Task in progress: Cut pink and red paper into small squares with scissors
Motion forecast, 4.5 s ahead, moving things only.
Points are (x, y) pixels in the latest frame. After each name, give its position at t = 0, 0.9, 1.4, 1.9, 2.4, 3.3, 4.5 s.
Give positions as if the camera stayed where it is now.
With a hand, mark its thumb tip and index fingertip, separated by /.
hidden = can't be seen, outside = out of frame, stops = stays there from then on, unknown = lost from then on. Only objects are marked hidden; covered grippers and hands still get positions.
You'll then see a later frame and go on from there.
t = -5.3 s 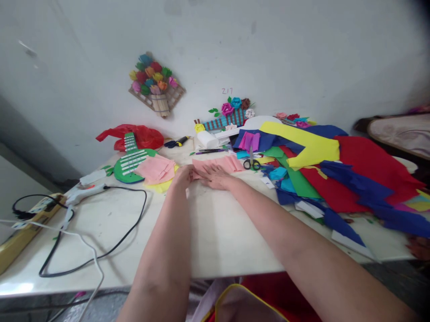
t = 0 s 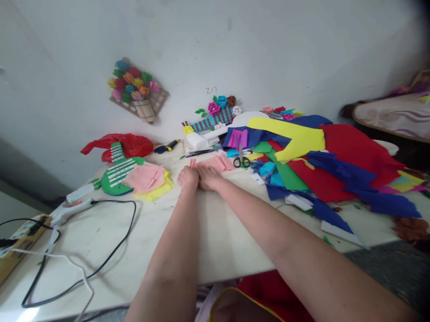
right hand: (197, 178)/(196, 168) (203, 175)/(200, 167) (202, 174)/(200, 167) (202, 174)/(201, 166) (202, 174)/(201, 166) (201, 173)/(202, 166) (239, 158)/(242, 153)

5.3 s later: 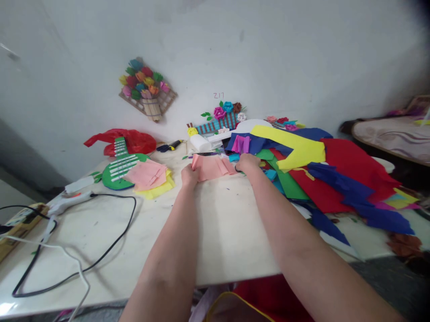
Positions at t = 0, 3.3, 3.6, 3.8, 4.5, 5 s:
pink paper sheet: (212, 167) hidden (194, 164) stops
black-handled scissors: (238, 167) (213, 173) stops
right hand: (236, 166)/(241, 160) (205, 172)/(204, 169) (203, 172)/(203, 171) (202, 171)/(202, 171) (200, 172)/(202, 174) (200, 172)/(201, 169)

